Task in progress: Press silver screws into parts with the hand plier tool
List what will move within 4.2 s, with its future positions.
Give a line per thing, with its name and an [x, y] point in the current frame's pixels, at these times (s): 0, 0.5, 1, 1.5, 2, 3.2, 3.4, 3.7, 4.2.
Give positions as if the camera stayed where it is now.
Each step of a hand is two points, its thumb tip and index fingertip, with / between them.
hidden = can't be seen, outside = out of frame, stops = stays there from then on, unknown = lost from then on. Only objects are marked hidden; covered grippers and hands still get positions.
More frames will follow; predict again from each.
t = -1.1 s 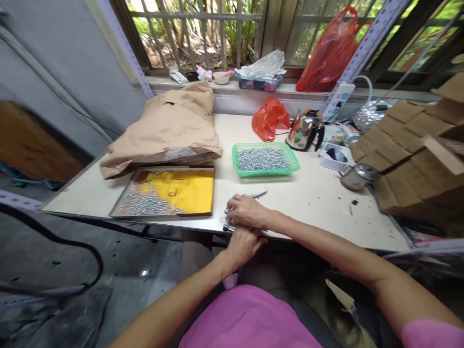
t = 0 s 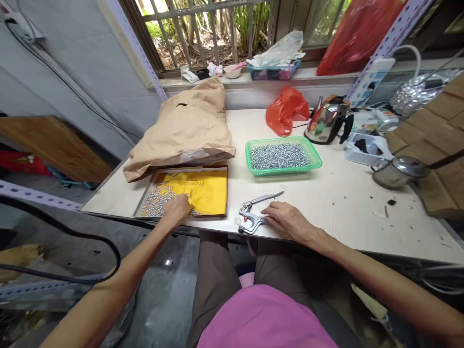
silver hand plier tool: [252, 215] [255, 214] [257, 213] [258, 212] [257, 212] [269, 214] [271, 215] [272, 206] [257, 207]
left hand: [191, 206]/[189, 207] [246, 214]/[241, 220] [251, 219]/[244, 226] [252, 220]/[244, 226] [252, 220]/[243, 226] [268, 220]/[267, 215] [267, 217]/[266, 216] [269, 213]/[270, 203] [287, 234]/[287, 218]
right hand: [266, 217]/[263, 217] [268, 220]/[269, 221] [269, 219]/[271, 221] [271, 229]/[268, 197] [271, 223]/[267, 195] [275, 222]/[276, 217] [273, 220]/[277, 218] [275, 217]/[278, 205] [279, 191]/[279, 192]

